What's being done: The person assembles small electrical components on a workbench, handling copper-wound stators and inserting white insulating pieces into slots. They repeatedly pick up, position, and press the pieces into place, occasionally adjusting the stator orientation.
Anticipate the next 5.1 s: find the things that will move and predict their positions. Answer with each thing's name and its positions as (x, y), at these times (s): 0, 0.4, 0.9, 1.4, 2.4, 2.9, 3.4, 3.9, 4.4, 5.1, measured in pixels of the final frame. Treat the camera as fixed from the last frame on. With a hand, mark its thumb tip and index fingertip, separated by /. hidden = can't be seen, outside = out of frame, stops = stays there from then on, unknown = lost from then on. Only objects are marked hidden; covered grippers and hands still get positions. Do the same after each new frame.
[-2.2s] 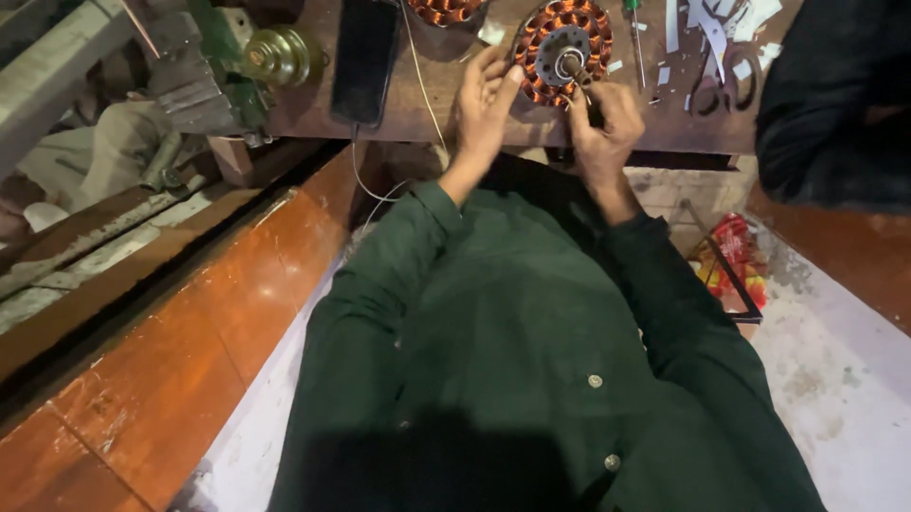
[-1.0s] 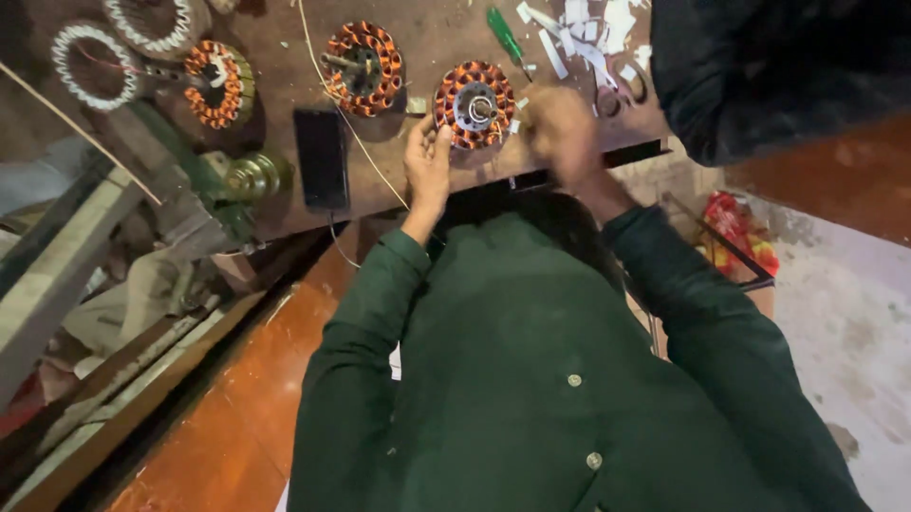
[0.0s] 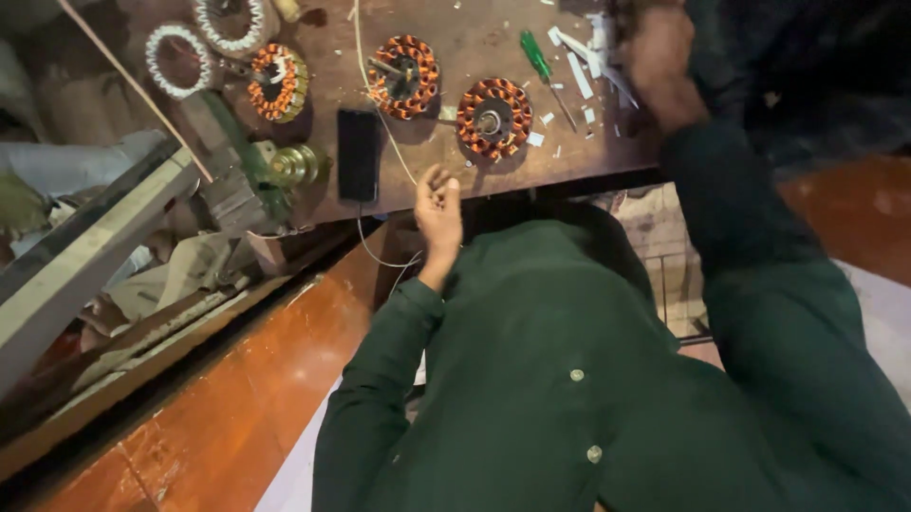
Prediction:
copper-wound stator with shaft: (494, 118) (494, 118) (494, 118) (490, 126) (476, 117) stops
small white insulating paper piece: hidden (532, 173) (526, 188) (516, 173) (498, 147) (494, 142) hidden hidden hidden hidden
left hand: (453, 178)/(438, 161) (528, 184)/(529, 174) (519, 196)/(519, 182) (511, 163)/(492, 142) (459, 138)/(448, 117) (464, 132)/(460, 110) stops
right hand: (638, 14)/(633, 0) (547, 168)/(545, 160) (532, 189)/(530, 177) (545, 167)/(544, 163) (499, 151)/(504, 146) (494, 149)/(498, 140) (495, 161)/(494, 137) (502, 196)/(495, 144) (516, 164)/(528, 139) (501, 155)/(508, 142)

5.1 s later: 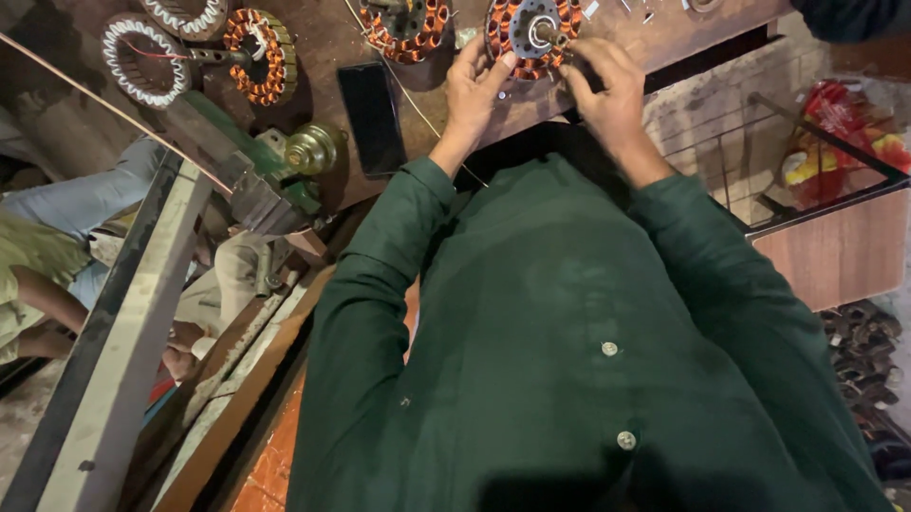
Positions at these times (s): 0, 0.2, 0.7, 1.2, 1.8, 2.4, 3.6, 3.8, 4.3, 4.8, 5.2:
copper-wound stator with shaft: (534, 31) (533, 31) (532, 27) (533, 26) (521, 23) (521, 23) (506, 16) outside outside outside outside
copper-wound stator with shaft: (404, 24) (404, 24) (404, 24) (404, 24) (404, 24) (404, 24) (404, 24) outside outside outside outside
copper-wound stator with shaft: hidden hidden hidden hidden hidden hidden hidden hidden hidden outside (552, 41)
left hand: (513, 50)/(505, 19) (513, 50)/(503, 19) (503, 67)/(481, 34) (500, 81)/(483, 50) (544, 145)/(553, 126) (537, 76)/(546, 62) (457, 72)/(402, 45) outside outside (530, 103)/(499, 69) (577, 86)/(505, 41)
right hand: (568, 65)/(575, 45) (566, 61)/(571, 41) (556, 79)/(560, 54) (551, 74)/(550, 54) (537, 102)/(535, 70) (554, 74)/(555, 63) (530, 53)/(520, 13) outside outside outside (584, 17)/(562, 8)

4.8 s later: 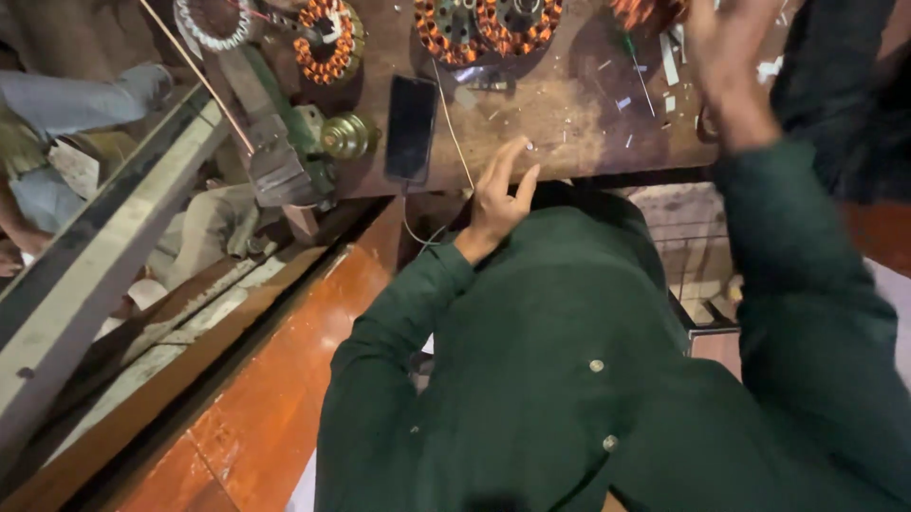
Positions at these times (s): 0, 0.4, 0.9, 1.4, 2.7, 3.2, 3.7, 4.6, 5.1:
copper-wound stator with shaft: (648, 11) (572, 130) (571, 126) (572, 122) (577, 128) stops
scissors with reddish handles: (707, 121) (707, 121) (707, 121) (707, 121) (745, 162) (576, 237) (670, 152) (401, 379) (420, 356)
long thin cream insulating sleeve: (450, 125) (450, 125) (450, 125) (450, 125) (450, 125) (450, 125) (450, 125) (455, 184) (436, 181)
left hand: (539, 169)/(524, 134) (580, 168)/(534, 114) (584, 176)/(552, 112) (570, 178)/(542, 123) (533, 216)/(541, 219) (525, 226)/(537, 234) (461, 143)/(422, 126) (453, 234)/(447, 224) (423, 247)/(431, 238)
right hand: outside (604, 122)/(590, 110) (665, 136)/(675, 103) (578, 160)/(581, 149) (782, 185)/(767, 129) (647, 250)/(607, 231) (709, 169)/(704, 145) (525, 281)/(492, 259) (530, 269)/(500, 254)

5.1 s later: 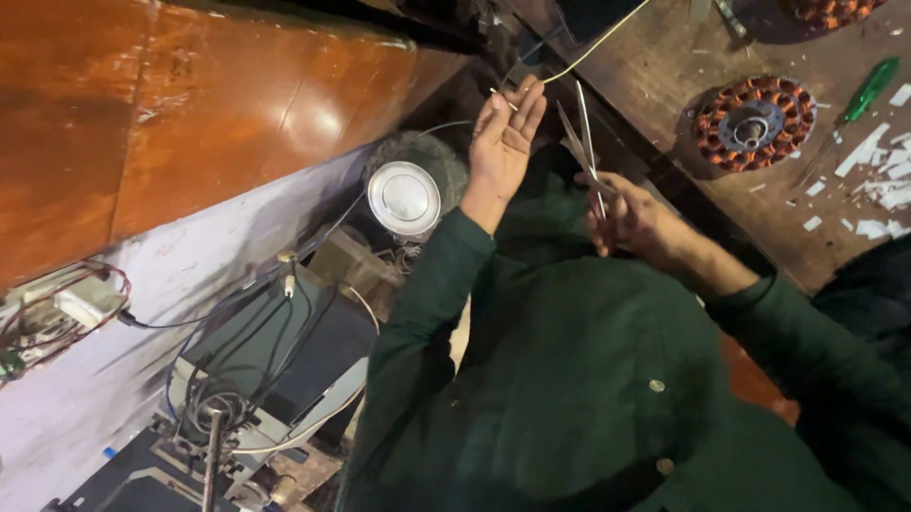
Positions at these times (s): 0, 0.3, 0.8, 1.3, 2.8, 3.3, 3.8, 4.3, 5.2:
scissors with reddish handles: (589, 164) (579, 153) (553, 182) (585, 184) (565, 148) (583, 170) (556, 150) (886, 195) (847, 227)
long thin cream insulating sleeve: (595, 47) (590, 86) (569, 110) (549, 106) (542, 68) (567, 81) (592, 71) (638, 31) (638, 31)
short cream sleeve pieces: (503, 98) (538, 131) hidden hidden hidden (520, 135) (631, 158) (786, 190) hidden
left hand: (500, 102)/(514, 102) (535, 134)/(540, 133) (515, 160)/(520, 161) (506, 114)/(510, 109) (492, 93)/(491, 87) (519, 122)/(527, 123) (532, 124)/(533, 123) (781, 194)/(797, 187) (668, 122)/(647, 120)
right hand: (609, 208)/(577, 173) (583, 207)/(588, 153) (568, 215)/(551, 169) (588, 225)/(587, 186) (553, 184)/(553, 154) (576, 224)/(589, 193) (574, 197)/(544, 154) (828, 215)/(869, 205) (719, 221)/(726, 214)

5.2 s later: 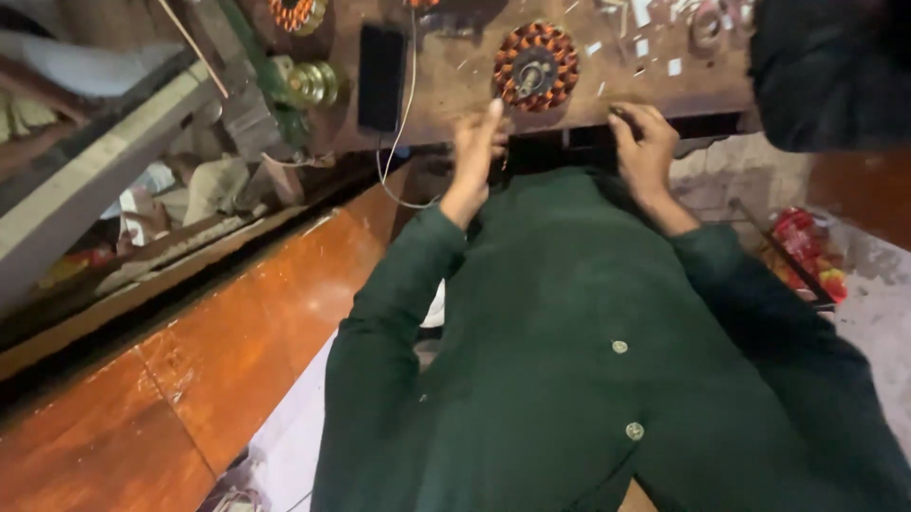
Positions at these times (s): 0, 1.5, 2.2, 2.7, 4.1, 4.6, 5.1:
copper-wound stator with shaft: (535, 67) (535, 67) (535, 67) (535, 67) (535, 67) (541, 52) (522, 49)
short cream sleeve pieces: hidden (632, 90) (605, 79) (599, 81) (552, 90) (600, 3) (587, 14)
left hand: (496, 102)/(492, 109) (554, 100)/(553, 94) (567, 103)/(566, 98) (566, 103)/(566, 98) (550, 116)/(548, 73) (540, 46)/(546, 7) (512, 37)/(507, 16)
right hand: (615, 116)/(616, 106) (631, 87)/(633, 85) (613, 74)/(605, 80) (604, 76)/(600, 79) (553, 96)/(557, 88) (618, 25)/(631, 19) (608, 14)/(626, 5)

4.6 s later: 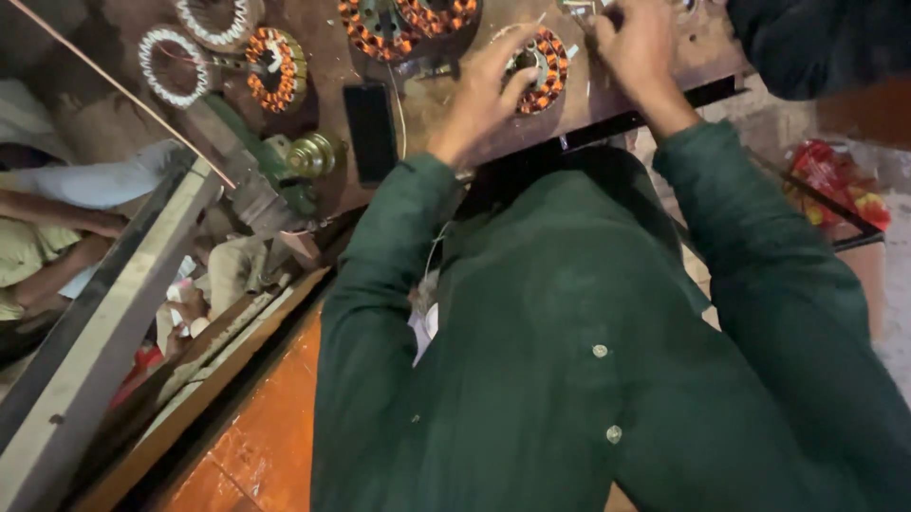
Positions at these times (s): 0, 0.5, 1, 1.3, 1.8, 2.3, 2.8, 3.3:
copper-wound stator with shaft: (532, 70) (511, 71) (511, 71) (507, 72) stops
left hand: (531, 65)/(528, 28) (500, 62)/(490, 44) (502, 65)/(484, 40) (480, 93)/(461, 68) (512, 124)/(493, 104) (544, 75)/(536, 66) (532, 109)/(519, 87) (553, 82)/(548, 70)
right hand: (599, 21)/(610, 12) (586, 13)/outside (600, 10)/(608, 4) (593, 26)/(592, 15) (579, 15)/(582, 2) (621, 78)/(614, 66) (540, 90)/(542, 74) (597, 100)/(604, 89)

